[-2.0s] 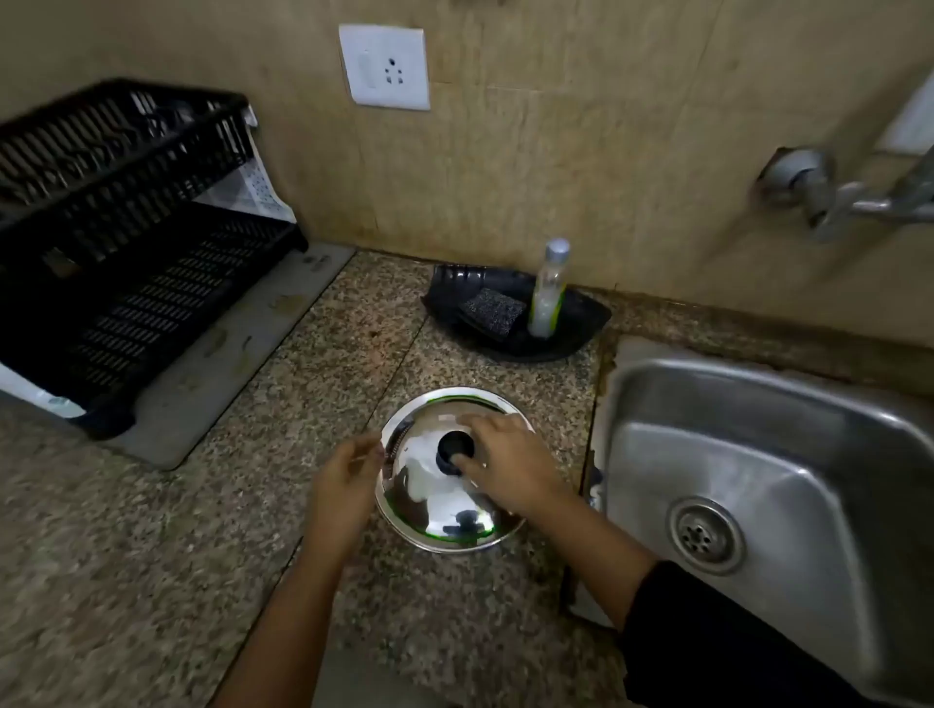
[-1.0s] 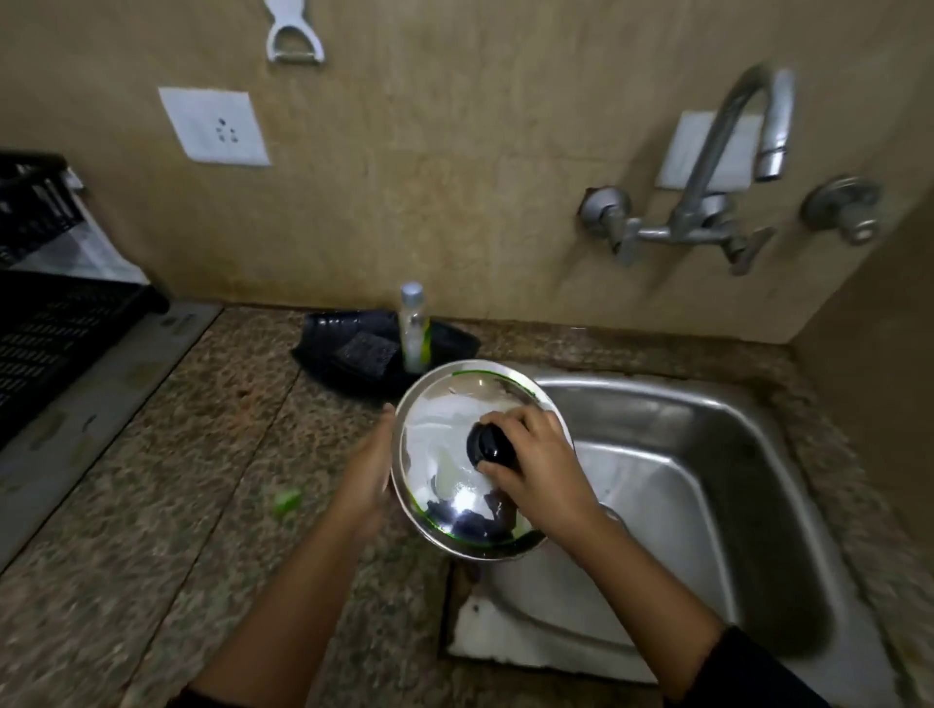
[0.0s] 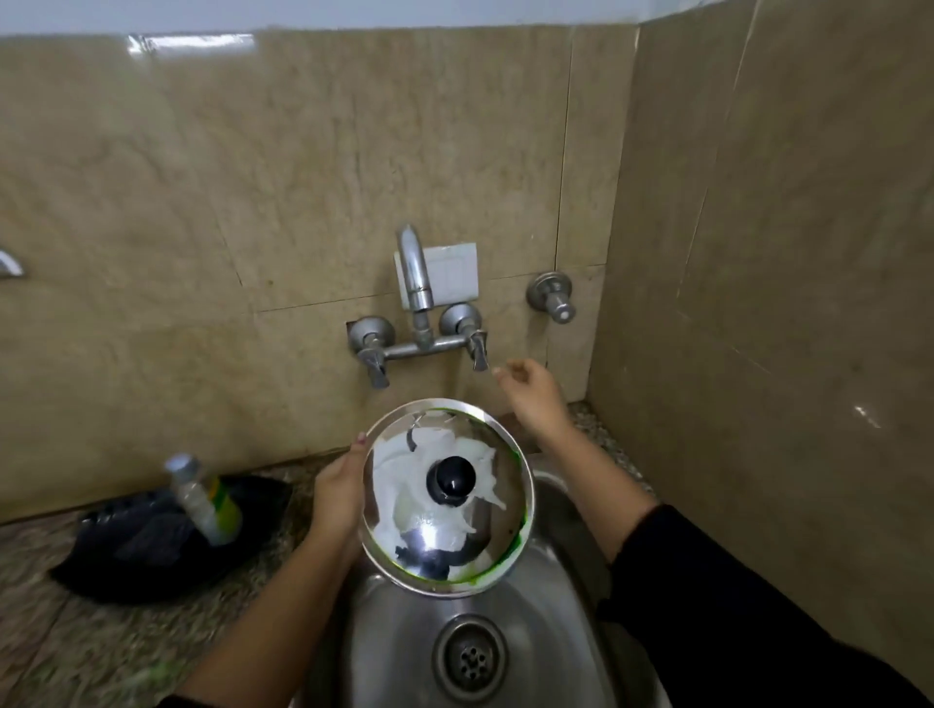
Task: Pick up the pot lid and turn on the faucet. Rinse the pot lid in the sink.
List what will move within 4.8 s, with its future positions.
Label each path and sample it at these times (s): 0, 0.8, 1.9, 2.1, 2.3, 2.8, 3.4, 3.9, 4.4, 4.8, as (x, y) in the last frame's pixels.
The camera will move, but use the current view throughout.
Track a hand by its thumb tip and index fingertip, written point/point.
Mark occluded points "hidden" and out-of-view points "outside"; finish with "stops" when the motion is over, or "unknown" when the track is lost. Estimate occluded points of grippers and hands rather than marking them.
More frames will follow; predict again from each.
steel pot lid with black knob: (447, 496) (442, 491) (448, 496) (435, 496) (447, 506) (435, 472) (436, 489) (448, 487) (429, 497) (423, 494)
left hand: (368, 435)/(389, 459) (364, 423)/(382, 444) (371, 427)/(393, 448) (357, 429)/(380, 453) (369, 436)/(392, 456) (342, 446)/(369, 457) (355, 440)/(374, 461) (355, 437)/(381, 466) (350, 445)/(367, 465) (343, 449)/(360, 468)
right hand: (494, 369)/(503, 367) (474, 327)/(468, 346) (376, 465)/(377, 428) (436, 427)/(444, 406) (379, 460)/(375, 442) (489, 398)/(476, 396) (457, 407)/(453, 400) (465, 395)/(459, 410) (466, 413)/(467, 414) (443, 442)/(432, 415)

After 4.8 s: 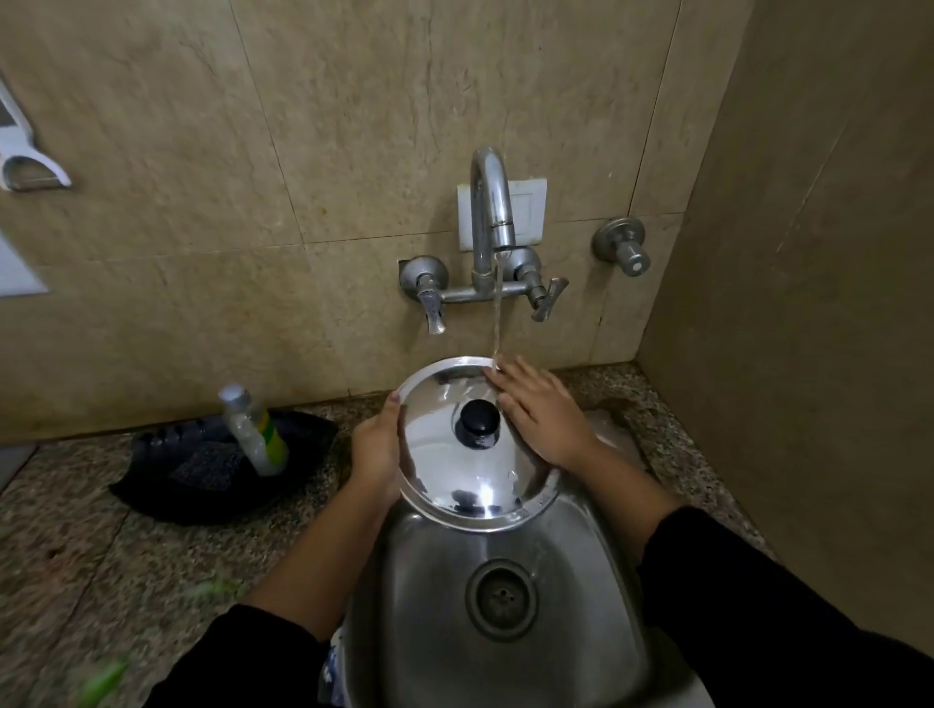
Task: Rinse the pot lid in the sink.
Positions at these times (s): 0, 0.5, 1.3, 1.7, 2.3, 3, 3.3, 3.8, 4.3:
steel pot lid with black knob: (479, 444) (477, 428) (514, 438) (498, 439) (480, 422) (498, 455) (494, 446) (458, 441) (489, 478)
left hand: (399, 392)/(415, 413) (396, 399)/(418, 415) (428, 385)/(455, 406) (413, 389)/(438, 413) (391, 382)/(417, 403) (416, 394)/(439, 416) (406, 395)/(431, 416) (371, 408)/(387, 429) (386, 423)/(423, 459)
right hand: (501, 393)/(489, 364) (439, 473)/(415, 451) (454, 408)/(463, 360) (498, 380)/(499, 368) (488, 481)/(458, 456) (455, 426)/(439, 394) (458, 395)/(457, 373) (490, 511)/(476, 470) (492, 407)/(491, 408)

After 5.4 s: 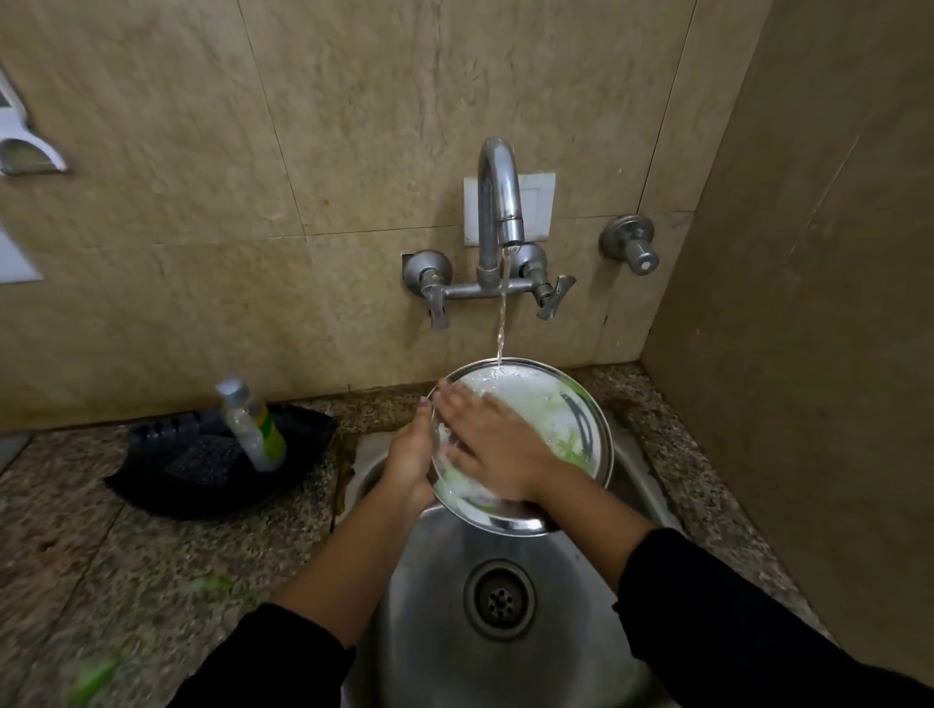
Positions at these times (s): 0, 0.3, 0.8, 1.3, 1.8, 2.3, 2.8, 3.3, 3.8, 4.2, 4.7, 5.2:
steel pot lid with black knob: (520, 445) (491, 444) (481, 441) (481, 440) (498, 444) (504, 447) (509, 452) (489, 472) (492, 470) (495, 468) (496, 459) (495, 469)
left hand: (428, 396)/(460, 415) (411, 400)/(438, 422) (399, 402)/(428, 423) (402, 406)/(428, 426) (409, 410)/(447, 432) (422, 405)/(446, 425) (429, 407)/(452, 427) (448, 426)/(446, 420) (451, 418)/(452, 411) (459, 412)/(460, 404) stops
right hand: (444, 443)/(442, 386) (508, 438)/(516, 386) (512, 445)/(520, 392) (504, 477)/(498, 423) (471, 494)/(453, 445) (452, 464)/(429, 417) (443, 466)/(432, 411) (538, 382)/(528, 374) (498, 371)/(487, 363) (459, 377)/(447, 374) (431, 382)/(433, 383) (449, 374)/(447, 379)

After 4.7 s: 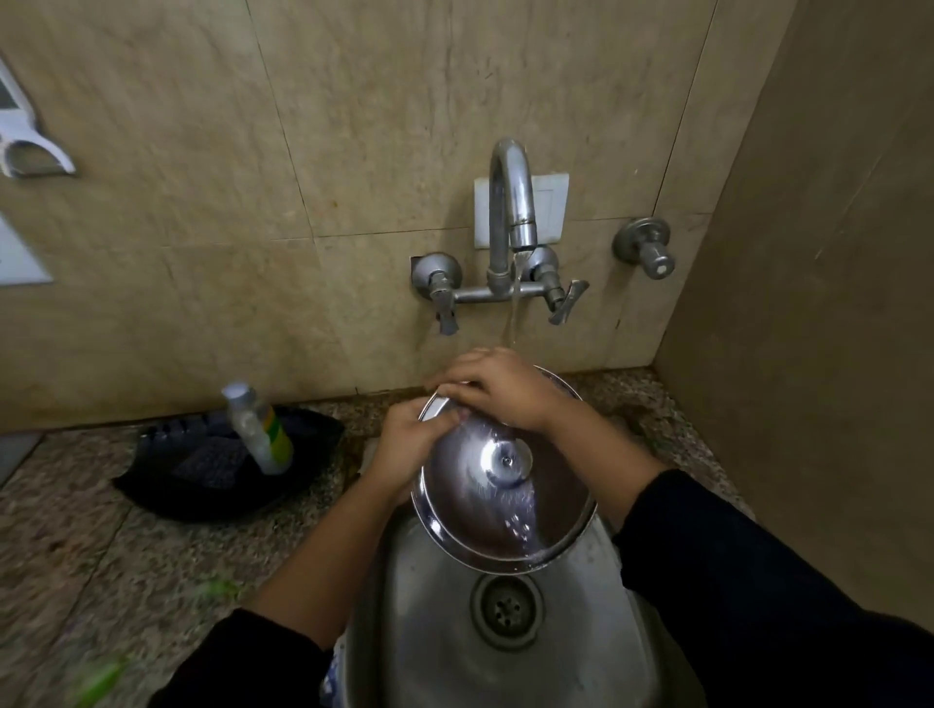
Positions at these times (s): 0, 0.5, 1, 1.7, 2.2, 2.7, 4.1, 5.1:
steel pot lid with black knob: (505, 469) (503, 478) (514, 476) (509, 477) (507, 481) (504, 465) (508, 472) (507, 443)
left hand: (464, 414)/(467, 406) (469, 419)/(473, 411) (480, 415)/(481, 408) (469, 415)/(473, 412) (470, 416)/(475, 415) (456, 408)/(463, 411) (473, 398)/(480, 401) (420, 398)/(450, 415)
right hand: (439, 388)/(440, 389) (457, 380)/(455, 385) (467, 382)/(460, 381) (491, 372)/(493, 377) (490, 380)/(481, 377) (521, 367)/(513, 367) (499, 372)/(497, 371) (451, 481)/(440, 425)

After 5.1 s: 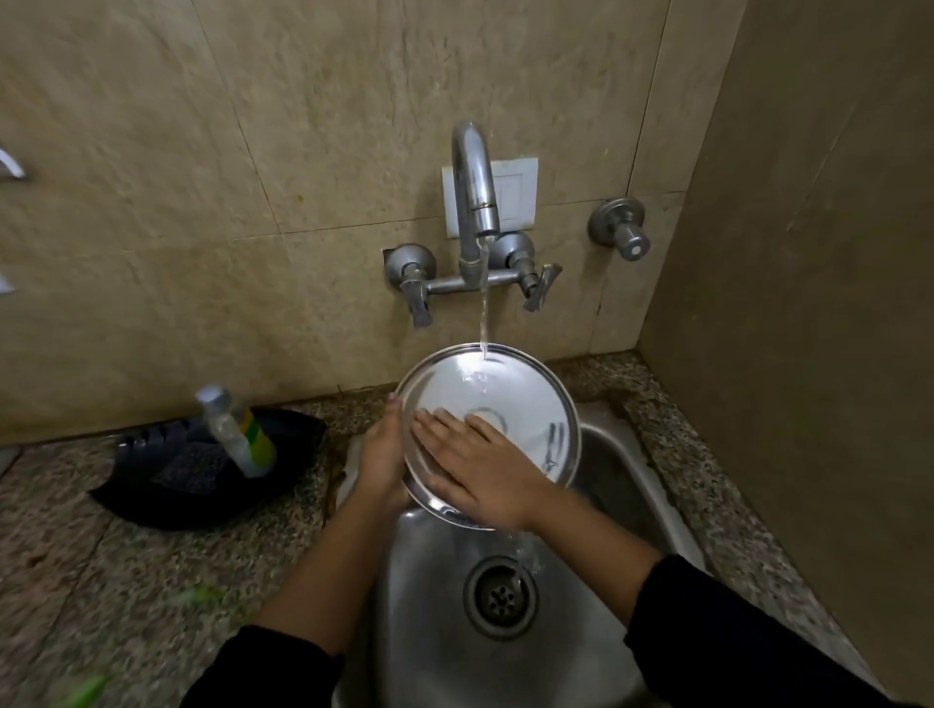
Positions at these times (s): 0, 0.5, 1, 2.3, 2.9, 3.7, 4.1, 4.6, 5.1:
steel pot lid with black knob: (487, 434) (489, 441) (497, 447) (497, 474) (484, 450) (482, 451) (488, 464) (453, 415) (479, 412)
left hand: (398, 393)/(429, 409) (392, 397)/(426, 413) (406, 405)/(438, 424) (436, 401)/(450, 427) (415, 382)/(432, 407) (431, 378)/(445, 395) (432, 389)/(449, 403) (380, 402)/(404, 414) (402, 390)/(423, 403)
right hand: (431, 475)/(419, 419) (412, 467)/(406, 410) (443, 425)/(458, 362) (445, 382)/(451, 377) (445, 359)/(445, 356) (452, 356)/(474, 368) (436, 378)/(463, 379) (472, 457)/(462, 411) (457, 454)/(435, 421)

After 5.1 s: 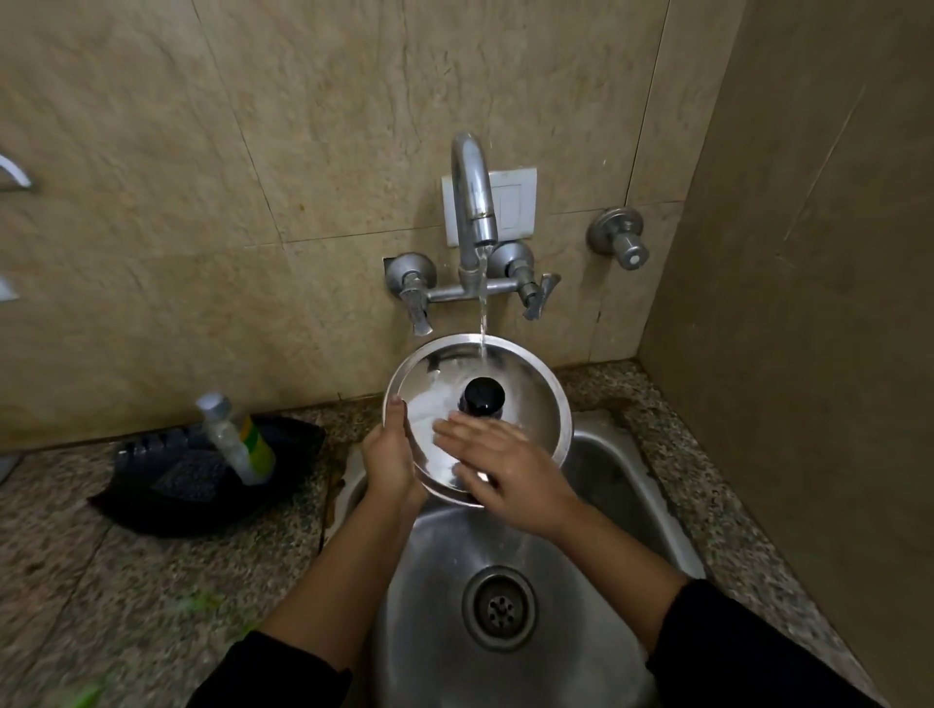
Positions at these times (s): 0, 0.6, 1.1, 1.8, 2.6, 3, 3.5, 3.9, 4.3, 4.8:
steel pot lid with black knob: (477, 419) (473, 404) (480, 438) (494, 453) (470, 426) (444, 418) (494, 436) (499, 477) (500, 469) (496, 463)
left hand: (401, 397)/(422, 410) (420, 371)/(444, 385) (423, 391)/(443, 412) (436, 389)/(453, 410) (396, 386)/(413, 414) (364, 414)/(389, 425) (427, 425)/(457, 452) (456, 443)/(458, 435) (457, 429)/(457, 419) (445, 409)/(452, 414)
right hand: (455, 461)/(433, 428) (484, 360)/(490, 357) (474, 390)/(491, 400) (445, 370)/(432, 357) (528, 358)/(528, 392) (552, 439)/(519, 394) (536, 420)/(530, 413) (513, 413)/(517, 403) (477, 369)/(480, 381) (480, 354)/(502, 382)

